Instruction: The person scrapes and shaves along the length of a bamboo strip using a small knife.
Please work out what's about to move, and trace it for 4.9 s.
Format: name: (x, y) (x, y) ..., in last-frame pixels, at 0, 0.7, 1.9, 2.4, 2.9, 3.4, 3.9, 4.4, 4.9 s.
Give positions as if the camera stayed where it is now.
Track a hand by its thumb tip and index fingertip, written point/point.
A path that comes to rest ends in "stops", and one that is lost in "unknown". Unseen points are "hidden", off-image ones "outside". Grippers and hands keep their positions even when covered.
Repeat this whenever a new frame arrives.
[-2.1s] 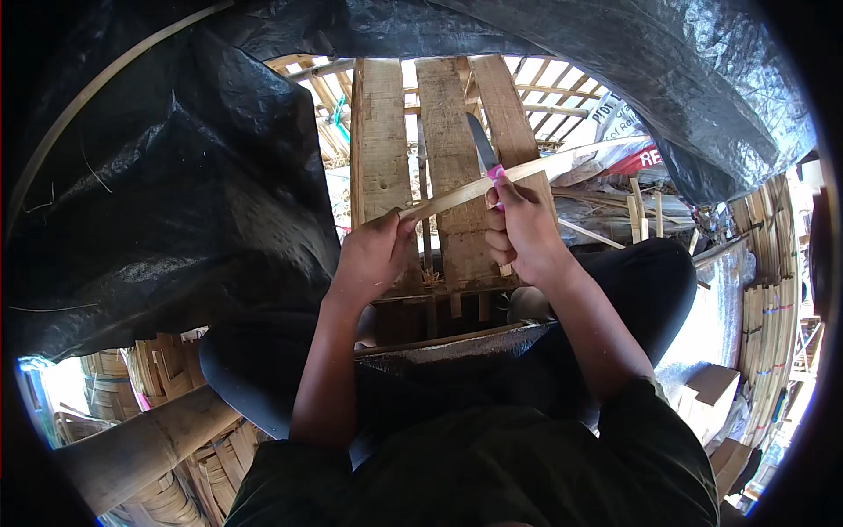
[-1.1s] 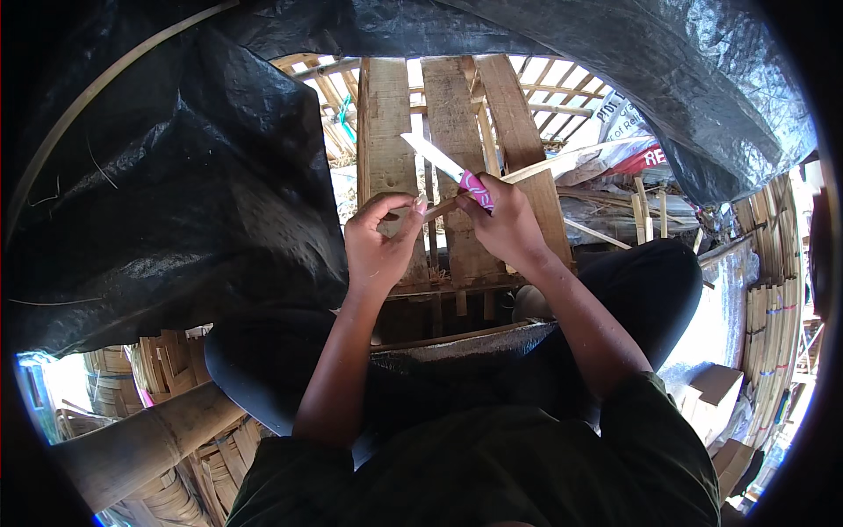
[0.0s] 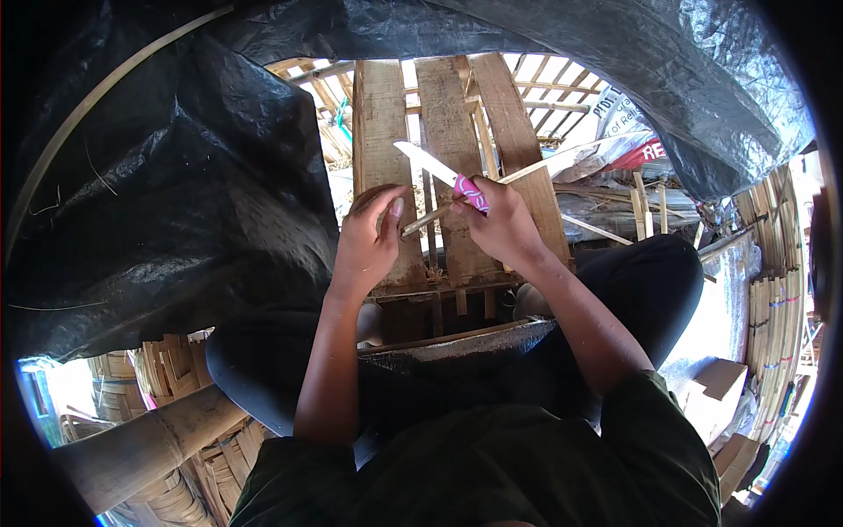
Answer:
small knife with pink handle: (452, 179) (483, 184) (514, 171) (490, 181) (490, 182) (515, 161) (468, 195) (534, 164) (513, 176)
left hand: (398, 201)/(403, 187) (417, 228)/(401, 239) (413, 216)/(406, 241) (415, 214)/(411, 237) (414, 215)/(412, 234) (412, 215)/(413, 224) (417, 211)/(414, 234) (410, 208)/(408, 237) (404, 207)/(405, 238)
right hand: (455, 205)/(464, 194) (503, 189)/(498, 197) (521, 175)/(521, 201) (496, 189)/(494, 211) (491, 195)/(488, 220) (519, 172)/(513, 191) (477, 204)/(479, 235) (525, 177)/(523, 202) (517, 186)/(517, 203)

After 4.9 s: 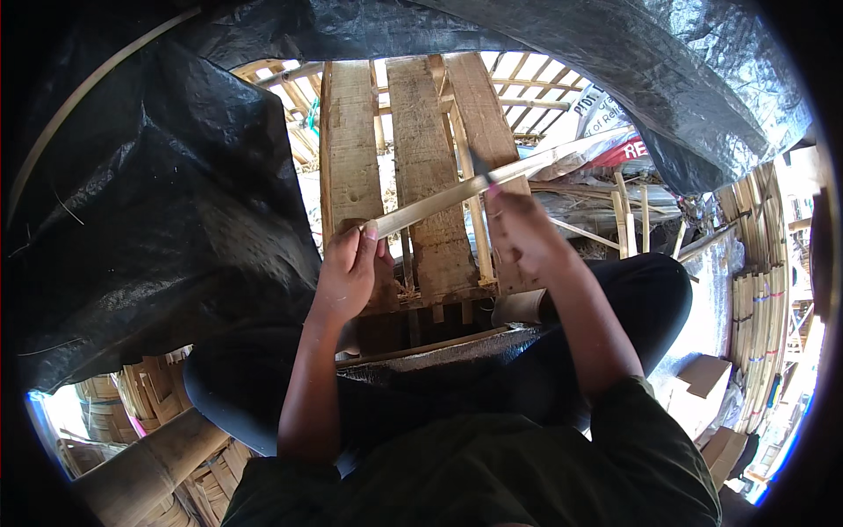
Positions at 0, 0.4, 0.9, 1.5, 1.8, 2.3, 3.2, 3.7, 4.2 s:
small knife with pink handle: (489, 183) (500, 171) (472, 186) (480, 183) (478, 190) (465, 201) (459, 209) (503, 199) (481, 206)
long flat bamboo strip: (483, 182) (490, 178) (485, 182) (490, 184) (492, 186) (500, 188) (506, 194) stops
left hand: (372, 222)/(376, 252) (380, 222)/(380, 249) (377, 226)/(377, 250) (385, 230)/(383, 252) (386, 230)/(385, 252) (402, 236)/(398, 255) (407, 246)/(402, 258) (413, 252)/(408, 258) (412, 248)/(409, 261)
right hand: (493, 194)/(492, 212) (494, 189)/(499, 210) (478, 193)/(483, 217) (483, 187)/(483, 211) (485, 192)/(484, 214) (477, 216)/(480, 233) (470, 228)/(467, 247) (502, 200)/(497, 223) (479, 216)/(475, 242)

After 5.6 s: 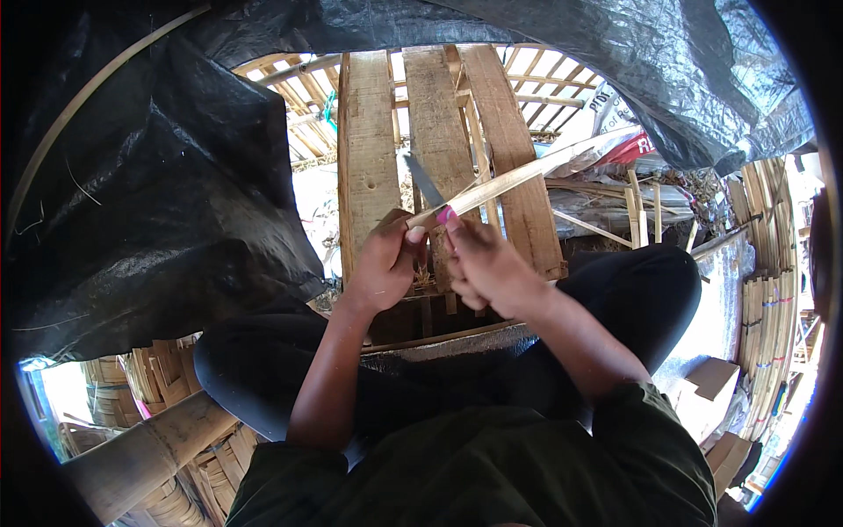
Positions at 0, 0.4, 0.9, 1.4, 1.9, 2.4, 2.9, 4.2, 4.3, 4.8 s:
small knife with pink handle: (439, 206) (485, 177) (436, 208) (442, 207) (429, 206) (423, 206) (448, 176) (438, 183) stops
left hand: (421, 221)/(421, 237) (417, 217)/(418, 238) (420, 221)/(423, 237) (422, 222)/(424, 236) (418, 225)/(427, 234) (418, 220)/(429, 231) (411, 215)/(411, 231) (302, 190)/(301, 183) (303, 197)/(306, 191) (416, 214)/(416, 230)
right hand: (452, 211)/(453, 244) (482, 189)/(479, 221) (445, 215)/(450, 248) (457, 210)/(463, 241) (438, 212)/(448, 248) (437, 212)/(443, 246) (445, 206)/(461, 180) (443, 208)/(451, 192) stops

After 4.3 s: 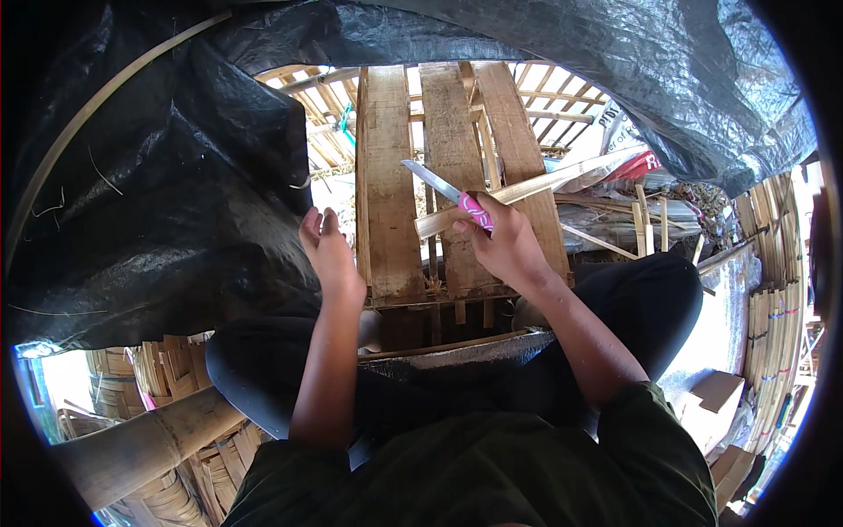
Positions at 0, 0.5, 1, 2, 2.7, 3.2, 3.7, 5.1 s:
small knife with pink handle: (457, 198) (454, 198) (515, 165) (545, 179) (541, 180) (543, 180) (580, 171) (576, 170)
left hand: (326, 206)/(328, 200) (436, 227)/(434, 242) (440, 236)/(436, 233) (420, 218)/(430, 238) (418, 222)/(426, 240) (412, 212)/(423, 235) (420, 210)/(425, 230) (421, 211)/(426, 227)
right hand: (461, 222)/(469, 206) (463, 223)/(470, 206) (527, 174)/(524, 175) (545, 180)/(543, 208) (548, 177)/(554, 211) (551, 175)/(558, 203) (557, 179)/(553, 200) (553, 179)/(547, 199)

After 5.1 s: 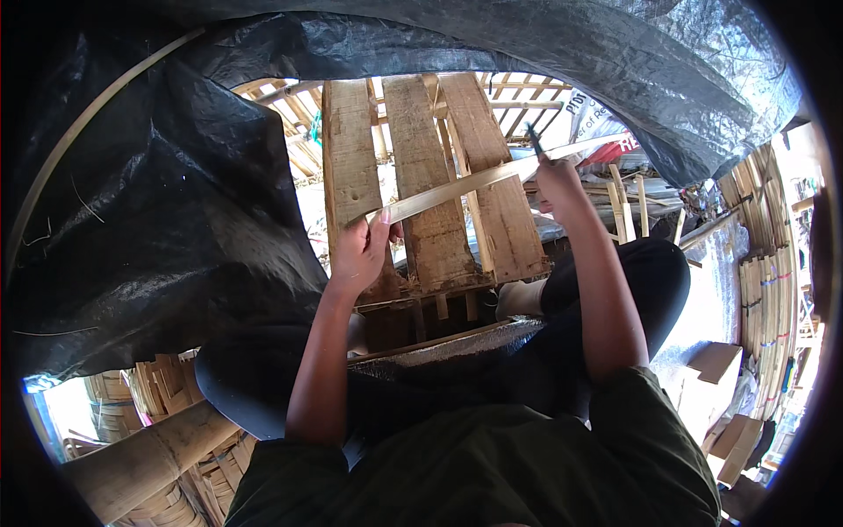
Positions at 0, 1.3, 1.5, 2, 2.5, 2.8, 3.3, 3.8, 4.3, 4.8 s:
small knife with pink handle: (541, 157) (487, 184) (559, 152) (499, 182) (544, 155) (547, 156) (494, 178) (524, 175) (498, 171) (484, 184)
right hand: (519, 168)/(515, 189) (505, 193)/(508, 203) (535, 165)/(538, 173) (508, 185)/(504, 199) (522, 177)/(525, 186) (527, 167)/(523, 181) (497, 193)/(503, 206) (499, 185)/(500, 198) (506, 174)/(506, 186) (494, 181)/(494, 199)

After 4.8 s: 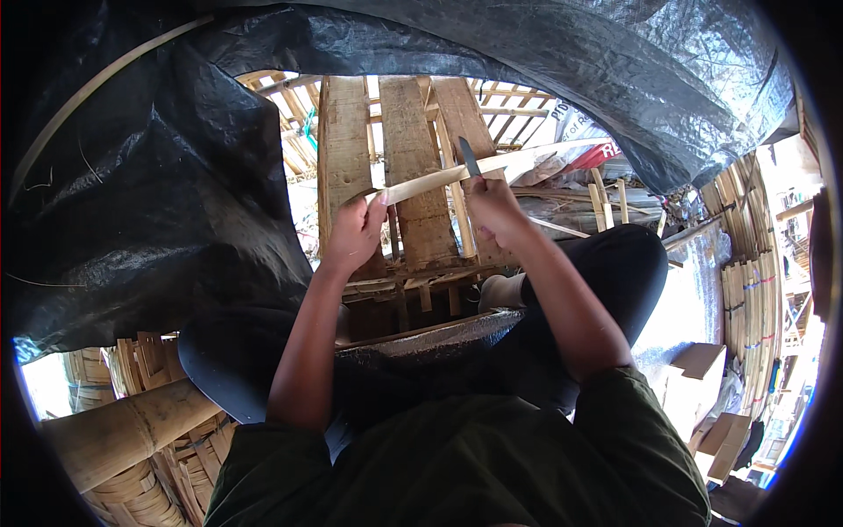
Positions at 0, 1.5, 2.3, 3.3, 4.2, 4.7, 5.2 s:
small knife with pink handle: (474, 173) (476, 173) (514, 167) (472, 174) (471, 169) (451, 173) (478, 160)
right hand: (485, 171)/(484, 188) (483, 182)/(482, 194) (491, 188)/(490, 197) (477, 182)/(473, 204) (468, 174)/(472, 198) (453, 172)/(454, 197) (477, 165)/(478, 182)

